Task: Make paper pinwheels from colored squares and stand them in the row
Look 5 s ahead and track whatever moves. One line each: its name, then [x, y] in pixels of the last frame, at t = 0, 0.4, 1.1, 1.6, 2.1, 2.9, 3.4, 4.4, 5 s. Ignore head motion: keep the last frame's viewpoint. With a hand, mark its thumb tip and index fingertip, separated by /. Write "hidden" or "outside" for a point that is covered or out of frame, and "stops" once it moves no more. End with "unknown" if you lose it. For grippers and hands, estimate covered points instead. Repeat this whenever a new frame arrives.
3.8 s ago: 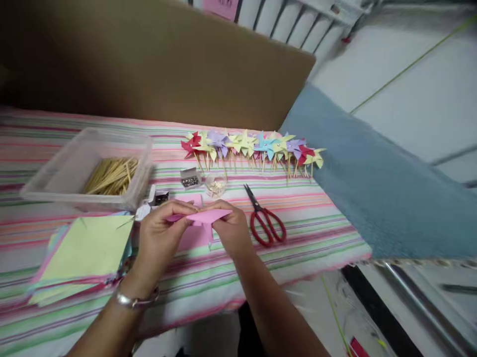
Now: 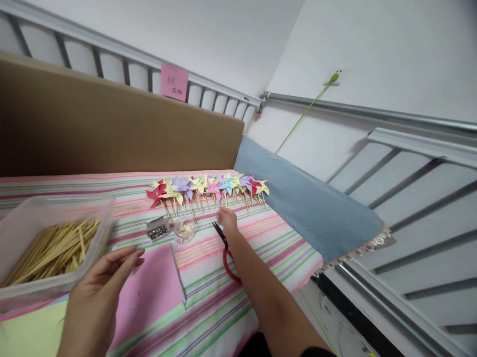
yellow paper square with diagonal slits: [31, 334] [31, 334] [31, 334] [31, 334] [31, 334] [31, 334] [31, 334] [26, 349] outside
left hand: [139, 253]/[135, 248] [145, 259]/[142, 252] [217, 311]/[219, 317] [214, 315]/[220, 310] [163, 285]/[167, 282] [160, 278]/[162, 277] outside outside outside
right hand: [220, 205]/[219, 206] [204, 238]/[203, 235] unknown

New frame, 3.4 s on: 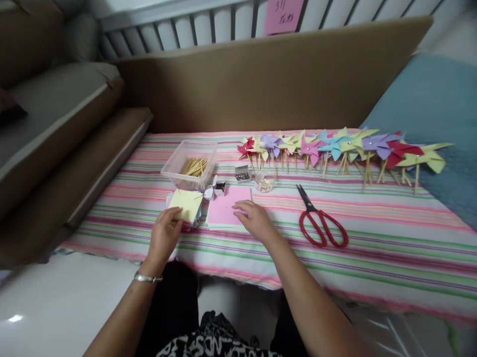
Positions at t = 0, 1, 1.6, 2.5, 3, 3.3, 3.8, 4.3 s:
yellow paper square with diagonal slits: [186, 204] [186, 201] [180, 204] [239, 183] [242, 195] [249, 195] [246, 188] [222, 175]
red-handled scissors: [316, 216] [316, 216] [316, 216] [320, 209] [277, 198] [276, 196] [271, 195] [249, 222]
left hand: [182, 218]/[183, 210] [185, 215]/[183, 209] [169, 202]/[169, 202] [232, 175]/[230, 175] [235, 184]/[231, 189] [239, 184]/[240, 187] [247, 188]/[245, 182] [222, 174]/[221, 172]
right hand: [236, 211]/[230, 208] [260, 218]/[253, 215] [279, 212]/[272, 208] [317, 210]/[323, 199] [263, 192]/[265, 184] [259, 193]/[266, 183] [257, 194]/[265, 181] [234, 221]/[234, 212]

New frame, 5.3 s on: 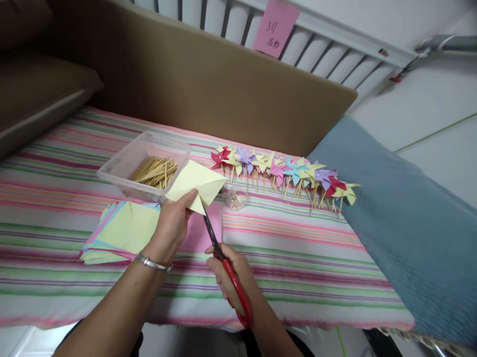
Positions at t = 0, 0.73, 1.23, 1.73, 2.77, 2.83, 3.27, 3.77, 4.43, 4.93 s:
yellow paper square with diagonal slits: [197, 185] [201, 189] [201, 189] hidden hidden hidden [204, 197] [204, 198] [204, 197] [197, 192]
red-handled scissors: [223, 261] [225, 257] [225, 257] [239, 255] [237, 260] [236, 261] [235, 262] [233, 261] [232, 261] [242, 260]
right hand: [207, 258]/[206, 256] [208, 254]/[208, 252] [207, 254]/[209, 252] [227, 253]/[224, 239] [225, 258]/[220, 252] [223, 261]/[219, 255] [219, 261]/[217, 259] [217, 262]/[216, 258] [216, 262]/[217, 261] [232, 262]/[226, 254]

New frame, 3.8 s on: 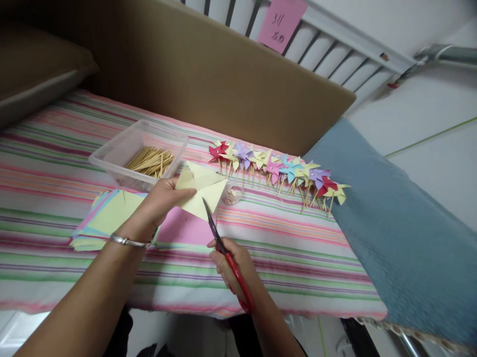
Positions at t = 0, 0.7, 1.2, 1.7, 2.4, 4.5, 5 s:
yellow paper square with diagonal slits: [200, 189] [200, 189] [193, 183] [208, 202] [231, 216] hidden hidden
red-handled scissors: [225, 252] [224, 251] [234, 251] [262, 234] [264, 221] [227, 252] [227, 253]
left hand: [198, 191]/[200, 187] [199, 192]/[199, 188] [194, 186]/[193, 181] [206, 203]/[206, 200] [232, 208]/[234, 207] unknown
right hand: [209, 253]/[208, 249] [208, 252]/[209, 252] [224, 253]/[218, 245] [250, 230]/[250, 219] [248, 220]/[256, 210] [211, 256]/[208, 248] [211, 256]/[208, 249]

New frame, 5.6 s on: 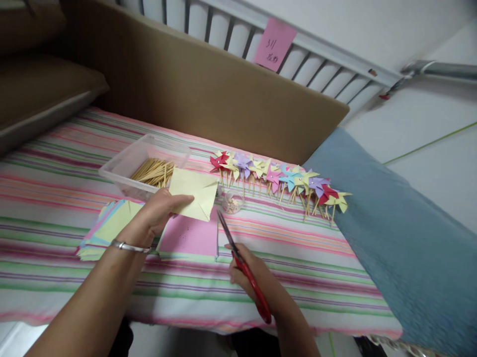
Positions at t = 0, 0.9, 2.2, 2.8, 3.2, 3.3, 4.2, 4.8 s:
yellow paper square with diagonal slits: [193, 194] [234, 227] [199, 201] [200, 202] [200, 202] [200, 202] [199, 203] [195, 189]
red-handled scissors: [239, 260] [264, 230] [233, 261] [231, 260] [231, 259] [231, 259] [229, 266] [273, 236]
left hand: [196, 198]/[195, 193] [237, 226]/[239, 221] [203, 204]/[204, 196] [204, 205]/[206, 198] [205, 205]/[206, 196] [205, 205]/[206, 195] [202, 205]/[202, 196] [198, 192]/[198, 182]
right hand: [232, 268]/[225, 251] [251, 229]/[256, 219] [220, 262]/[215, 258] [217, 262]/[214, 257] [216, 262]/[213, 260] [216, 262]/[213, 260] [226, 274]/[220, 267] [270, 243]/[272, 232]

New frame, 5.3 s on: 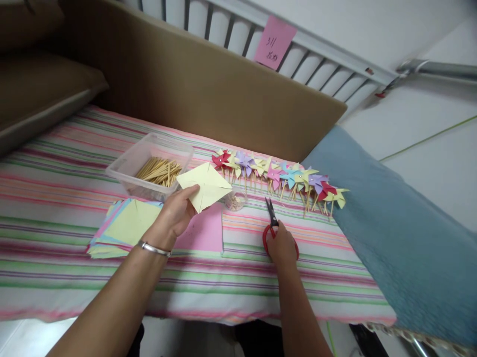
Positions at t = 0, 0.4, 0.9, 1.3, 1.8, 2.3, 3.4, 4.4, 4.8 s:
yellow paper square with diagonal slits: [204, 185] [209, 188] [229, 202] [229, 202] [226, 202] [226, 203] [240, 218] [226, 208] [225, 207]
left hand: [203, 186]/[202, 177] [206, 187]/[208, 181] [228, 206]/[230, 202] [227, 206]/[232, 203] [229, 205]/[229, 198] [232, 206]/[224, 194] [231, 218]/[243, 209] [229, 208]/[225, 202] [230, 208]/[226, 204]
right hand: [276, 235]/[279, 222] [269, 230]/[270, 222] [237, 225]/[231, 216] [231, 225]/[223, 221] [227, 226]/[220, 225] [228, 226]/[225, 227] [249, 216]/[242, 212] [243, 223]/[240, 216] [230, 228]/[221, 223]

